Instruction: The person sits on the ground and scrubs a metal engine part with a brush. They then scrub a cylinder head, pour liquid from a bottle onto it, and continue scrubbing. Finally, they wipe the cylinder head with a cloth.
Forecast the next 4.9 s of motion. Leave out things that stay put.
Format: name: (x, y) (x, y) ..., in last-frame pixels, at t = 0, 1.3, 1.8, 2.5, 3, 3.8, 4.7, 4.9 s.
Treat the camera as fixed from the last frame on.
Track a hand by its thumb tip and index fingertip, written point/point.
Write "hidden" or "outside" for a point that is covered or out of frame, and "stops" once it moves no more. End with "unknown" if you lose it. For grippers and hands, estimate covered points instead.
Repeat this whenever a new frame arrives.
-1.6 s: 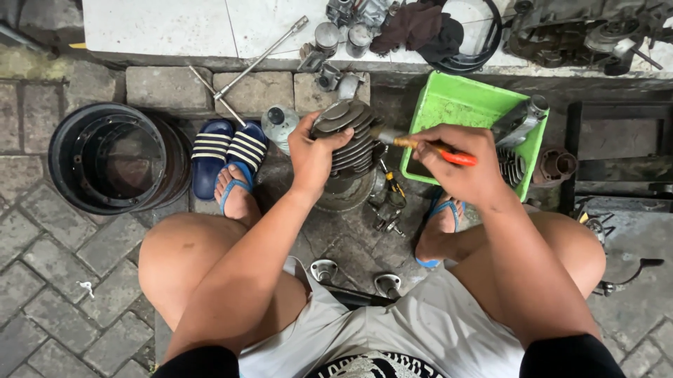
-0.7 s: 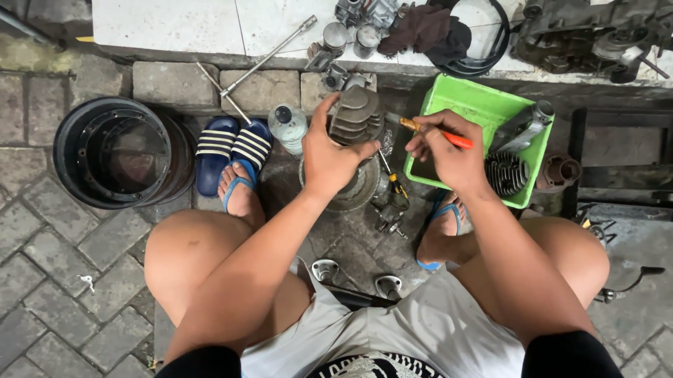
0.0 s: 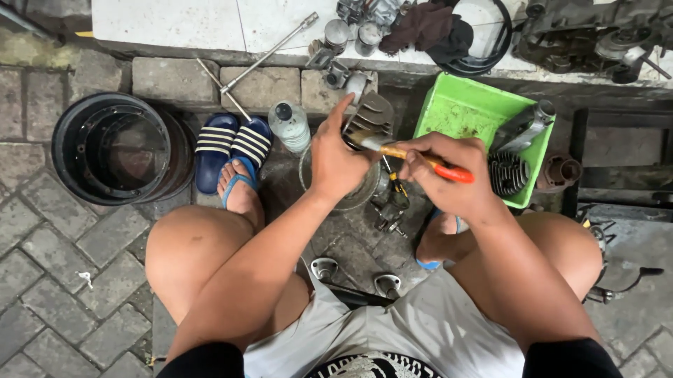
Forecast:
finned metal cylinder head: (368, 122) (369, 136) (372, 130) (367, 127) (370, 126) (360, 130) (350, 129) (349, 129)
orange-handled paintbrush: (410, 156) (426, 162) (427, 153) (449, 165) (456, 144) (425, 151) (421, 141) (426, 138)
left hand: (383, 150)/(352, 92) (380, 164)/(364, 100) (376, 162)/(357, 96) (372, 158)/(349, 92) (376, 155)/(348, 87) (358, 132)/(337, 93) (332, 102)/(329, 97) (330, 103)/(330, 96)
right hand: (410, 155)/(397, 148) (419, 160)/(405, 157) (428, 155)/(409, 150) (442, 169)/(427, 160) (451, 147)/(441, 133) (425, 151)/(410, 145) (429, 137)/(415, 134) (436, 130)/(417, 129)

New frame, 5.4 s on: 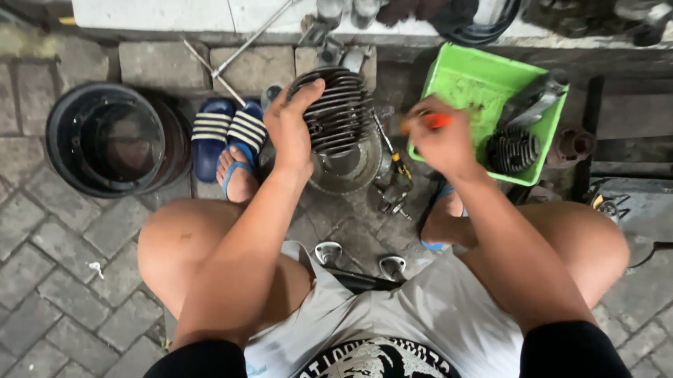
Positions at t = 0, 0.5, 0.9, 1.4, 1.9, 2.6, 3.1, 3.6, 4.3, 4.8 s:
finned metal cylinder head: (332, 111) (323, 111) (335, 116) (341, 107) (345, 100) (339, 102) (351, 116) (342, 124) (339, 135) (349, 134)
orange-handled paintbrush: (416, 124) (405, 124) (397, 124) (413, 124) (419, 108) (416, 97) (415, 106) (406, 115) (397, 133) (388, 130)
left hand: (325, 77)/(316, 74) (330, 88)/(316, 80) (326, 93)/(317, 84) (316, 76)/(322, 84) (319, 71)/(323, 78) (310, 69)/(320, 75) (353, 107)/(331, 92) (367, 94)/(339, 102) (357, 123)/(331, 123) (368, 151)/(349, 134)
right hand: (413, 117)/(406, 112) (342, 168)/(351, 168) (407, 110)/(400, 121) (412, 120)/(401, 120) (421, 110)/(413, 116) (422, 92)/(405, 94) (422, 99)/(405, 100) (412, 107)/(396, 109) (397, 127)/(387, 131) (379, 131)/(377, 133)

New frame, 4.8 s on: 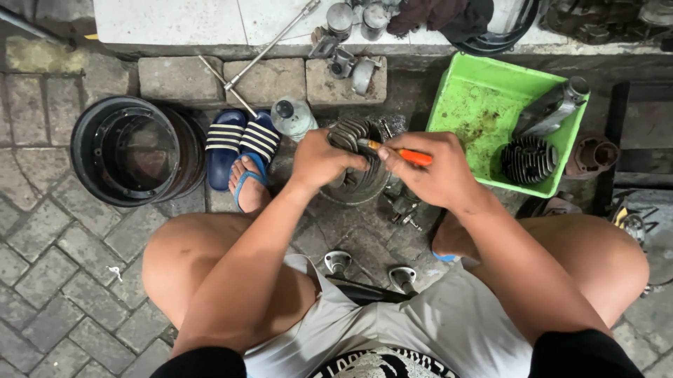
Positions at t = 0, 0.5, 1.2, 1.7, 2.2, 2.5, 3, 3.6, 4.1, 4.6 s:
finned metal cylinder head: (354, 149) (356, 130) (355, 129) (358, 130) (359, 132) (360, 137) (363, 152) (359, 148) (349, 144) (336, 178)
orange-handled paintbrush: (391, 150) (408, 141) (406, 142) (409, 138) (407, 138) (407, 143) (403, 145) (409, 142) (397, 163) (369, 188)
left hand: (374, 167)/(355, 149) (368, 157)/(349, 118) (365, 157)/(345, 115) (367, 155)/(348, 109) (365, 154)/(348, 109) (366, 155)/(349, 111) (362, 150)/(353, 127) (355, 148)/(344, 122) (346, 144)/(327, 123) (336, 181)/(314, 161)
right hand: (382, 152)/(380, 153) (409, 139)/(396, 136) (408, 140)/(393, 139) (409, 134)/(401, 140) (412, 137)/(405, 145) (408, 144)/(408, 149) (402, 141)/(401, 148) (405, 147)/(394, 138) (391, 166)/(387, 154) (367, 194)/(363, 187)

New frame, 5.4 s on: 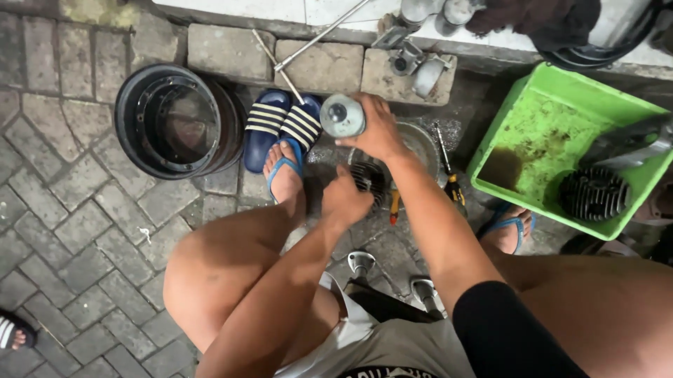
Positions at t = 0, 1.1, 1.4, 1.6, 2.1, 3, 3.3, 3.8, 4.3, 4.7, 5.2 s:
finned metal cylinder head: (366, 181) (368, 164) (388, 162) (406, 150) (451, 126) (442, 140) (446, 144) (454, 147) (465, 163) (465, 159) (447, 140)
clear plastic bottle with dark cap: (344, 117) (415, 68) (611, 204) (577, 222) (576, 284) (665, 275) outside outside outside outside (636, 193)
left hand: (362, 194)/(341, 171) (364, 169)/(346, 148) (373, 154)/(359, 129) (379, 145)/(384, 118) (417, 117)/(435, 80) (390, 95)/(446, 101) (397, 109)/(441, 119) (413, 114)/(447, 123) (425, 127)/(447, 142) (423, 130)/(450, 141) (395, 114)/(429, 121)
right hand: (339, 139)/(352, 98) (393, 94)/(426, 65) (495, 192)/(552, 132) (514, 222)/(566, 127) (513, 252)/(513, 169) (541, 228)/(615, 123) (625, 162)/(618, 103) outside/(630, 112) outside/(626, 116) (666, 194)/(618, 139) (570, 190)/(659, 125)

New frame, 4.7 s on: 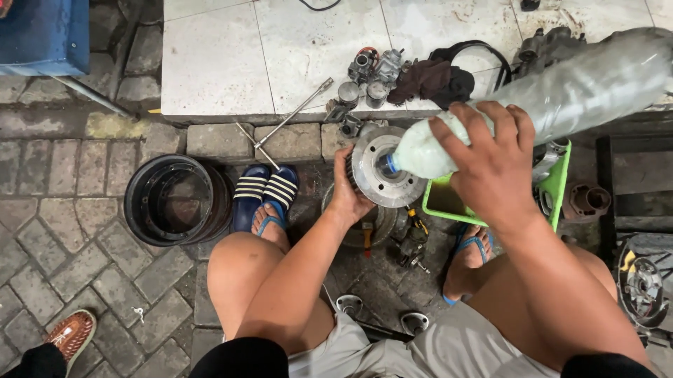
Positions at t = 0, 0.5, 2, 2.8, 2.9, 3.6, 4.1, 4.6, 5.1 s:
finned metal cylinder head: (386, 168) (368, 155) (364, 136) (364, 139) (360, 141) (373, 150) (380, 155) (364, 145) (369, 150)
orange-handled paintbrush: (367, 236) (367, 236) (367, 236) (408, 181) (416, 169) (382, 153) (423, 132) (411, 162) (418, 157)
clear plastic bottle with dark cap: (536, 105) (468, 150) (302, 171) stops
left hand: (350, 151)/(375, 160) (327, 140)/(356, 147) (317, 120)/(341, 121) (323, 120)/(341, 124) (317, 124)/(337, 127) (337, 130)/(359, 137) (344, 133)/(366, 143) (326, 125)/(350, 134) (334, 126)/(353, 136)
right hand: (480, 147)/(435, 119) (455, 172)/(486, 121) (362, 242)/(366, 223) (368, 219)/(369, 214) (409, 172)/(403, 171) (380, 170)/(390, 172) (422, 139)/(422, 136) (415, 168)/(413, 173) (415, 161)/(415, 163)

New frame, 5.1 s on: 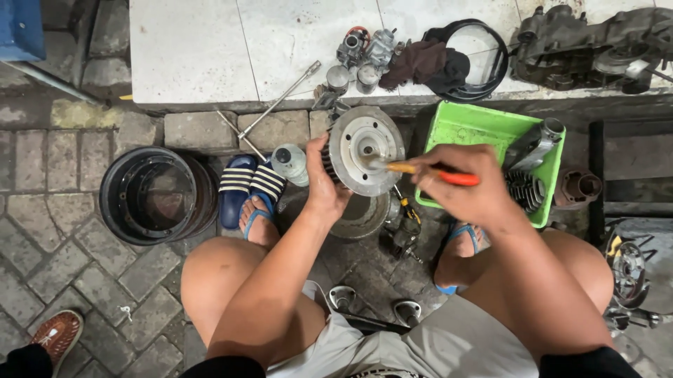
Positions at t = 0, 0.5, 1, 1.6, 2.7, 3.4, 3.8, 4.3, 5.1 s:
orange-handled paintbrush: (424, 171) (409, 192) (401, 191) (415, 174) (422, 162) (422, 168) (417, 173) (417, 186) (421, 182)
left hand: (327, 125)/(347, 134) (330, 131)/(354, 140) (324, 125)/(351, 136) (328, 120)/(349, 140) (325, 125)/(347, 140) (325, 127)/(351, 138) (330, 128)/(353, 143) (332, 130)/(354, 147) (335, 134)/(352, 152)
right hand: (417, 169)/(416, 169) (399, 193)/(398, 191) (397, 197)/(394, 192) (412, 173)/(408, 174) (423, 164)/(424, 164) (430, 156)/(414, 173) (419, 167)/(403, 171) (421, 184)/(413, 189) (420, 185)/(415, 184)

